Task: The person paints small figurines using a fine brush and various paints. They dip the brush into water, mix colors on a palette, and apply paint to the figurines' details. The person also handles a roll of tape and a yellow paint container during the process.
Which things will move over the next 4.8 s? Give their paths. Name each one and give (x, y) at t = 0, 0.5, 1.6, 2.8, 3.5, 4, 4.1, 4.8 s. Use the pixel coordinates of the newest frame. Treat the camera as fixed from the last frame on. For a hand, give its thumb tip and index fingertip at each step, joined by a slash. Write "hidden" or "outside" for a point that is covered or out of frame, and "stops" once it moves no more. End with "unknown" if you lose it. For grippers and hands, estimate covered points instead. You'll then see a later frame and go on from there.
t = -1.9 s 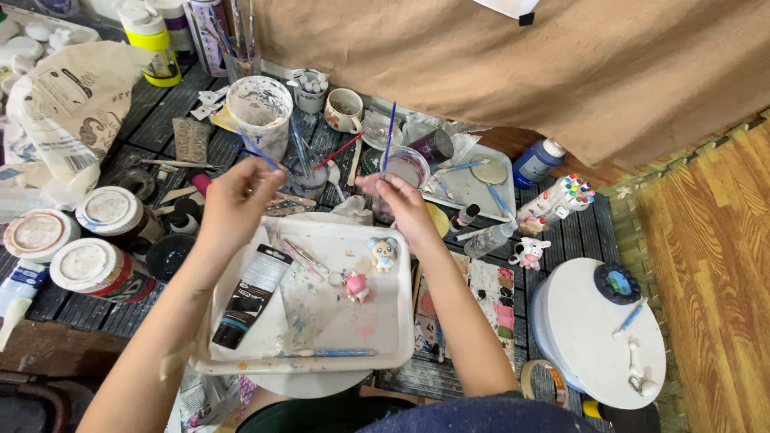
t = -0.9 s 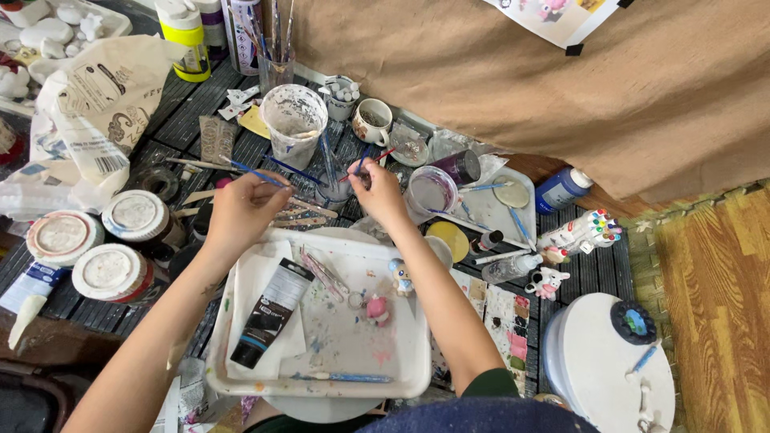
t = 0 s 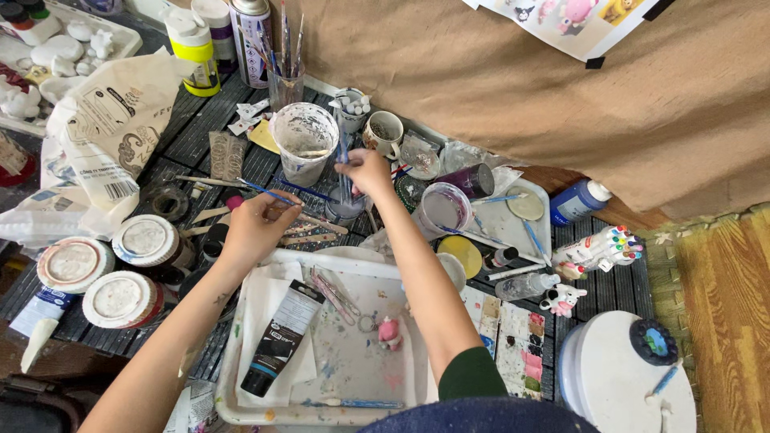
fine blue paintbrush: (277, 196) (291, 187) (314, 196) (321, 267) (312, 260) (314, 258) (314, 258) (307, 247)
fine blue paintbrush: (344, 162) (361, 141) (392, 162) (373, 181) stops
pale blue and white paintbrush: (342, 159) (366, 130) (377, 181) (378, 169) stops
left hand: (297, 211)/(296, 204) (307, 202)/(305, 196) (322, 205)/(313, 187) (238, 354)/(239, 332) stops
right hand: (335, 168)/(341, 162) (359, 146)/(361, 143) (391, 175)/(388, 176) (324, 261)/(322, 266) (326, 253)/(333, 245) (329, 249)/(336, 241) (330, 249)/(337, 241) (313, 235)/(325, 228)

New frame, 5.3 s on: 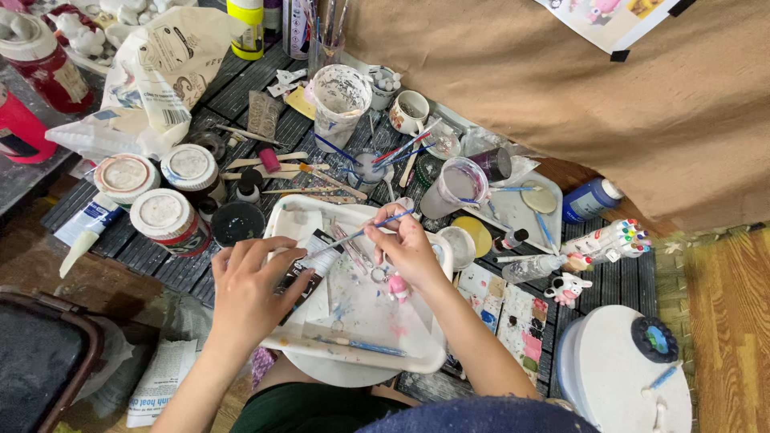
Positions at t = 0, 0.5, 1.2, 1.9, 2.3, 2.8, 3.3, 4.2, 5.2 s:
fine blue paintbrush: (359, 233) (370, 244) (373, 250) (385, 257) (408, 268) (461, 355) (485, 391) (525, 419) (507, 369)
left hand: (306, 274)/(299, 256) (308, 279)/(308, 259) (311, 282)/(311, 275) (277, 256)/(268, 231) (277, 252)/(276, 248) (276, 266)/(273, 262) (381, 362)/(388, 357) (401, 364)/(390, 368) (261, 311)/(257, 305)
right hand: (371, 230)/(380, 223) (384, 243)/(393, 234) (386, 248)/(397, 242) (400, 259)/(411, 255) (423, 275)/(434, 274) (478, 360)/(481, 361) (487, 388)/(479, 383) (522, 407)/(515, 406) (499, 358)/(498, 357)

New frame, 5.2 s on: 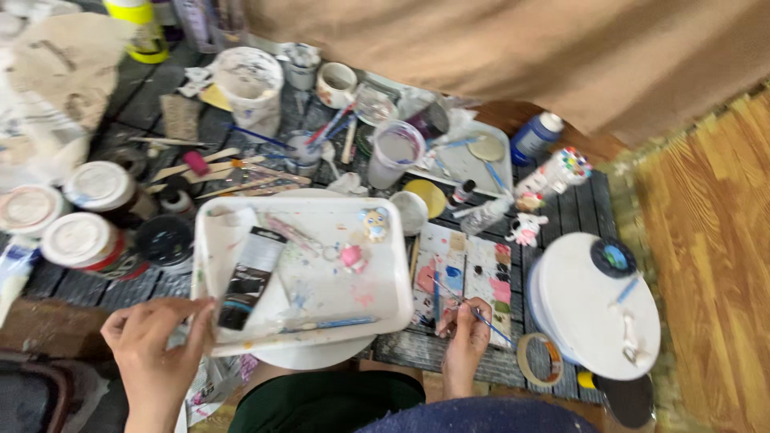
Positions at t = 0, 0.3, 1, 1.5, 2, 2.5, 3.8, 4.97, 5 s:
fine blue paintbrush: (475, 314) (446, 310) (498, 275) (503, 274) (504, 275) (512, 266) (498, 244) (513, 242) (512, 240)
left hand: (208, 313)/(201, 308) (186, 306)/(184, 301) (375, 321)/(370, 302) (374, 320)/(371, 296) (374, 321)/(370, 297) (374, 322)/(370, 301) (374, 324)/(371, 301) (371, 327)/(380, 319) (368, 325)/(379, 320)
right hand: (466, 306)/(465, 305) (434, 304)/(437, 301) (493, 269)/(496, 271) (492, 265)/(491, 266) (492, 266)/(491, 267) (500, 257)/(504, 257) (488, 241)/(492, 244) (489, 236)/(481, 240) (485, 234)/(476, 240)

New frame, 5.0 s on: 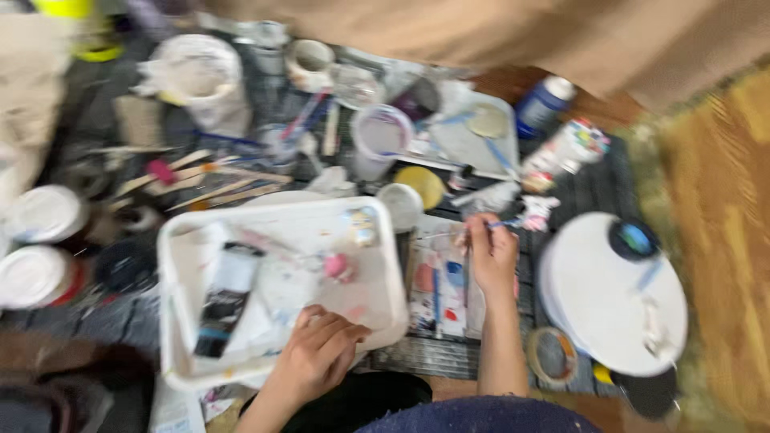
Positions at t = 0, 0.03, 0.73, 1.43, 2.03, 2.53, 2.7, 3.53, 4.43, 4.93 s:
fine blue paintbrush: (496, 225) (494, 223) (358, 269) (392, 268) (392, 308) (396, 298) (395, 296) (406, 291) (415, 286) (417, 296)
brown paint jar with white lid: (53, 218) (53, 218) (53, 218) (53, 218) (53, 218) (53, 218) (53, 218) (53, 218) (53, 218) (40, 194)
paint jar with black lid: (125, 267) (125, 267) (125, 267) (125, 267) (125, 267) (125, 267) (125, 267) (132, 278) (145, 281) (145, 281)
left hand: (348, 339)/(356, 331) (344, 339)/(354, 332) (276, 330)/(272, 321) (219, 319)/(281, 302) (229, 301)/(205, 297) (127, 308)/(106, 297) (116, 309)/(72, 280) (153, 300)/(88, 299) (109, 246)/(63, 243) (70, 200)/outside
right hand: (470, 220)/(461, 226) (466, 219)/(456, 225) (347, 270)/(341, 276) (404, 256)/(393, 265) (389, 308)/(382, 305) (390, 297)/(382, 295) (391, 296)/(384, 293) (405, 290)/(403, 283) (409, 283)/(405, 276) (411, 291)/(400, 288)

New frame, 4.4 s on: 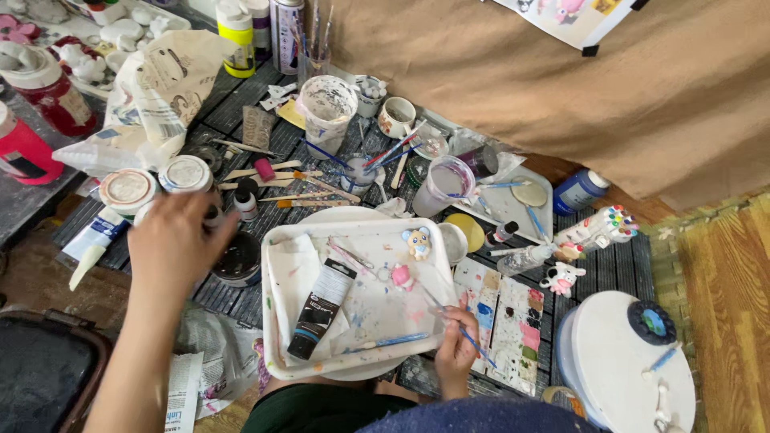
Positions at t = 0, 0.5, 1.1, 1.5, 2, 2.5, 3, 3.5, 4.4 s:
fine blue paintbrush: (460, 326) (461, 335) outside outside outside outside outside outside outside
brown paint jar with white lid: (191, 182) (206, 167) (460, 378) outside outside (473, 419) (479, 416) (481, 404) (480, 402)
left hand: (236, 219)/(205, 207) (223, 176)/(181, 138) outside/(507, 388) outside/(505, 386) outside/(486, 407) (453, 425)/(486, 387) (460, 428)/(484, 385) (457, 422)/(482, 374) (459, 420)/(478, 371)
right hand: (454, 322)/(452, 314) (456, 329)/(447, 324) (474, 409)/(488, 407) outside outside outside/(509, 428) outside/(514, 431) (486, 426)/(519, 420) (481, 423)/(516, 421)

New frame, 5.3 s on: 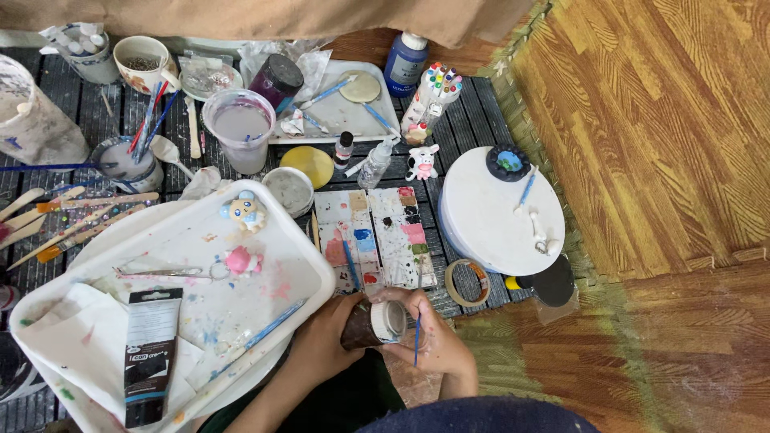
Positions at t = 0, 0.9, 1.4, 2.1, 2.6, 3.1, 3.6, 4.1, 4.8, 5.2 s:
fine blue paintbrush: (417, 332) (369, 338) (417, 323) (414, 295) (419, 273) (424, 267) (423, 268) (427, 255) (428, 258) (414, 265)
brown paint jar with white lid: (375, 325) (334, 340) (365, 330) (362, 321) (365, 310) (369, 307) (369, 305) (375, 293) (376, 294) (362, 307)
paint jar with black lid: (14, 367) (14, 367) (14, 367) (14, 367) (14, 367) outside outside outside outside outside
paint-stained white plastic tray: (173, 308) (173, 308) (167, 332) (137, 340) (137, 340) (137, 340) (137, 340) (137, 340) (137, 340) (195, 302)
left hand: (362, 351)/(361, 296) (340, 385)/(322, 296) outside/(291, 385) outside (13, 346)/outside (0, 338)/outside outside outside (2, 353)/outside (11, 239)/(94, 240)
right hand: (380, 346)/(404, 316) (319, 362)/(356, 338) (366, 341)/(405, 321) (360, 326)/(395, 309) (363, 308)/(396, 292) (369, 301)/(400, 284) (370, 305)/(400, 290) (381, 294)/(406, 283) (374, 296)/(401, 283) (361, 306)/(391, 293)

